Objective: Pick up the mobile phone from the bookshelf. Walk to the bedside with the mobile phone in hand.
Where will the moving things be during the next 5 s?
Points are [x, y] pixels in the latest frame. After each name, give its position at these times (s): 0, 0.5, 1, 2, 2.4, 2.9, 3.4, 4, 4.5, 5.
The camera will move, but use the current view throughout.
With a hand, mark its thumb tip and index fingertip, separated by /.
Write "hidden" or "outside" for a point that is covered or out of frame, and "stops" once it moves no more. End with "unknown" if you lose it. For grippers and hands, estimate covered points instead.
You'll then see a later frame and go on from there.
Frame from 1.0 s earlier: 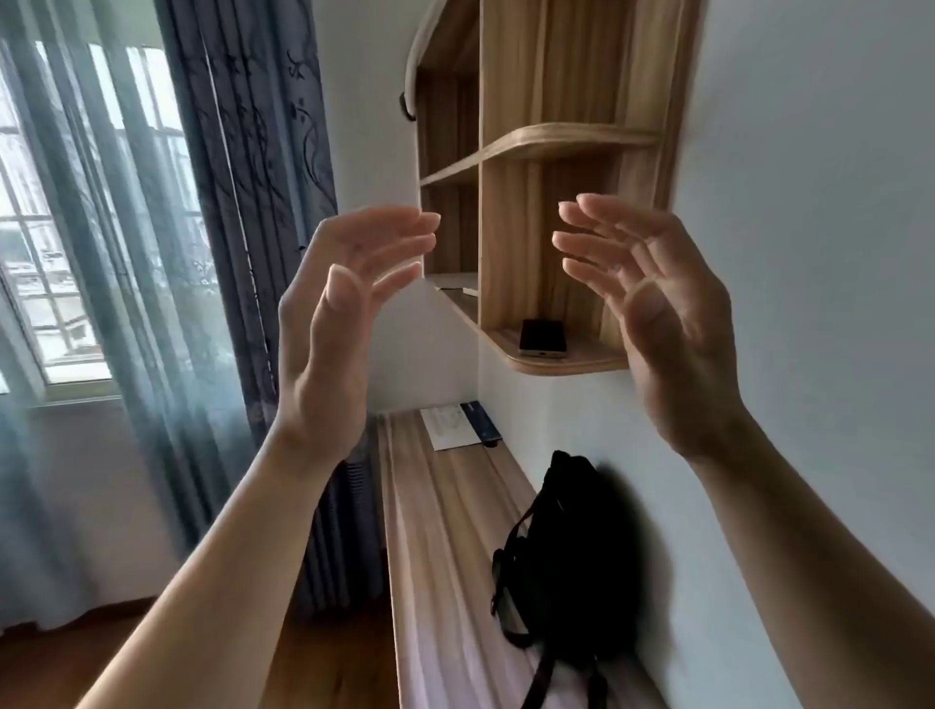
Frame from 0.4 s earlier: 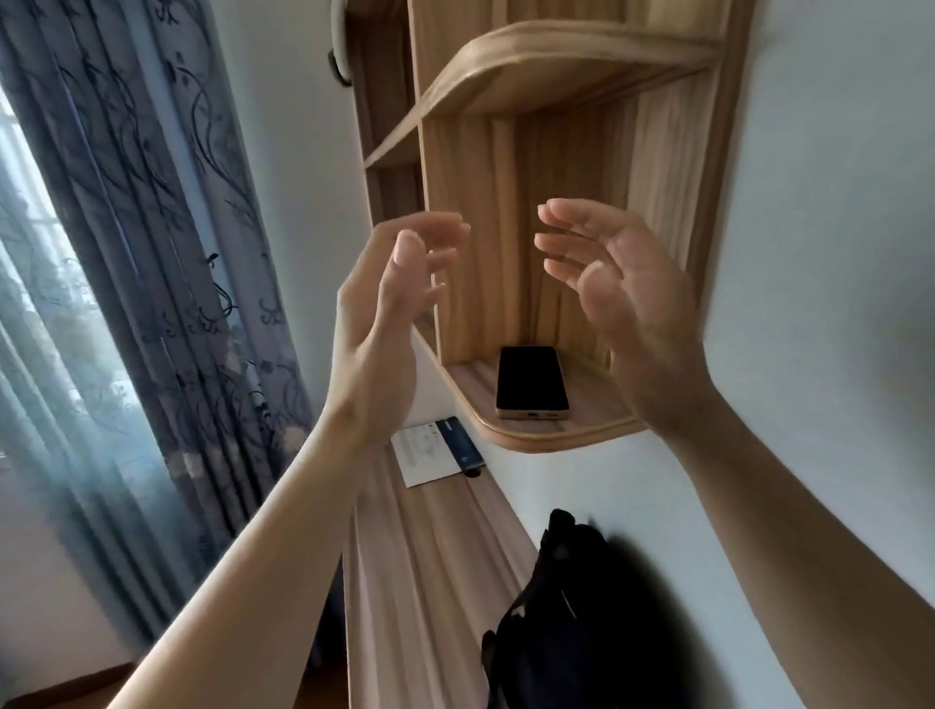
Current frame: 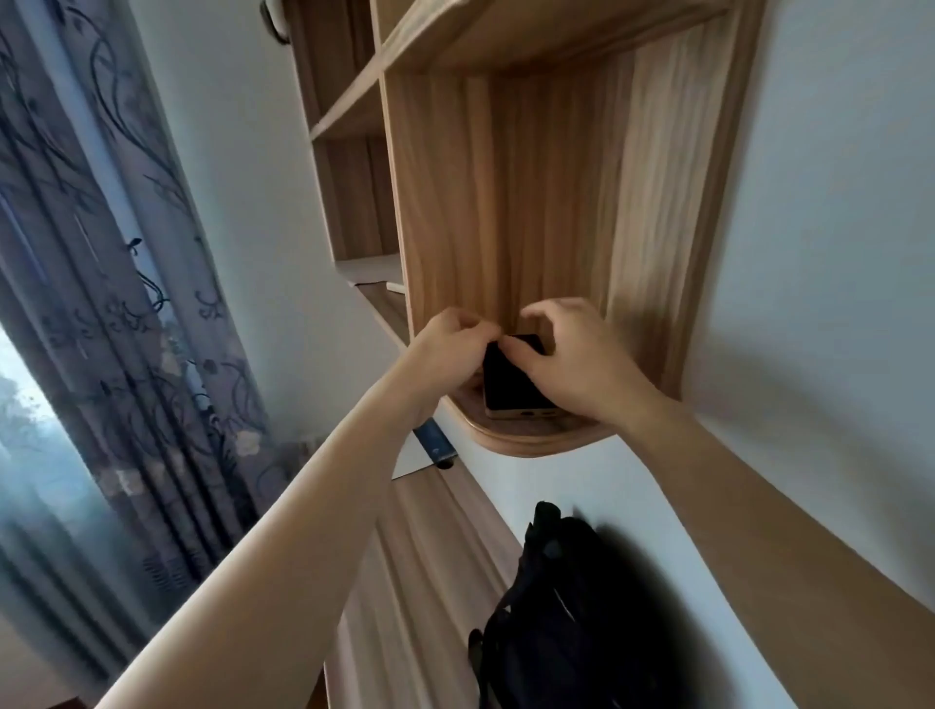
black mobile phone: [519, 376] [514, 369] [308, 347] outside outside outside hidden hidden hidden hidden
left hand: [489, 329]/[496, 341] [524, 357]/[494, 369] [268, 305]/[298, 326] unknown
right hand: [499, 338]/[521, 312] [475, 371]/[532, 347] [315, 317]/[338, 257] outside outside outside unknown

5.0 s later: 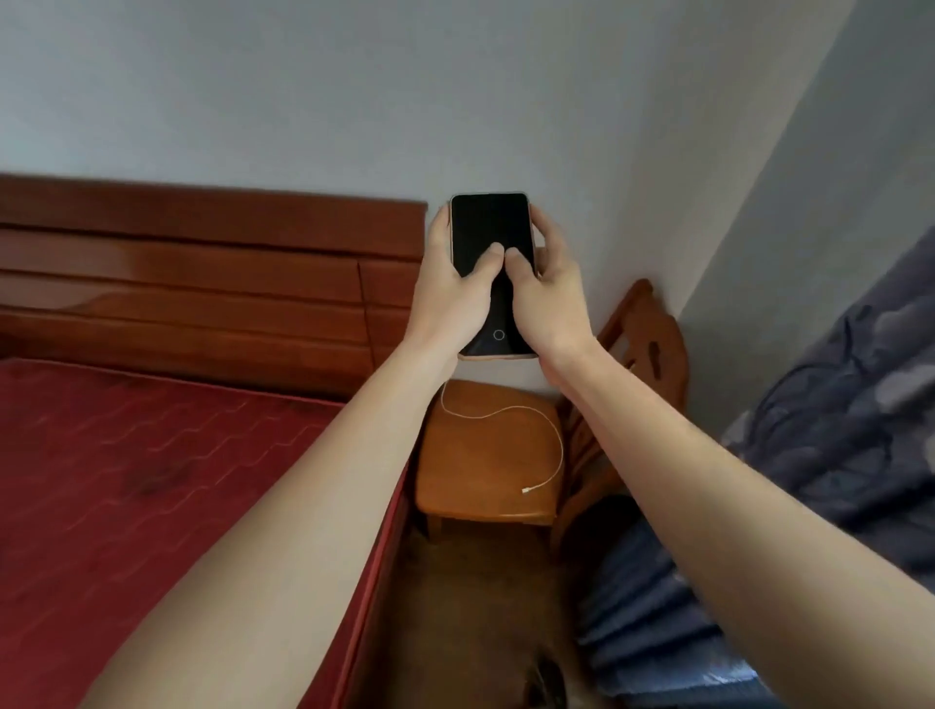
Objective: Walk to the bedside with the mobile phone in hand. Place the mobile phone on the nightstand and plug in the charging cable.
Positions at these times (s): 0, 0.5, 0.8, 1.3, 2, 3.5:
black mobile phone: [494, 275] [496, 372] [493, 426] [479, 458] stops
white charging cable: [511, 408] [511, 408] [511, 408] [503, 410] [503, 426] [504, 434]
left hand: [494, 244]/[458, 195] [494, 361]/[468, 339] [491, 415]/[470, 401] [474, 453]/[470, 458] [466, 448]/[462, 452] [474, 449]/[464, 464]
right hand: [518, 253]/[533, 210] [505, 361]/[511, 335] [500, 417]/[503, 397] [524, 502]/[522, 490] [499, 464]/[495, 466] [490, 482]/[499, 466]

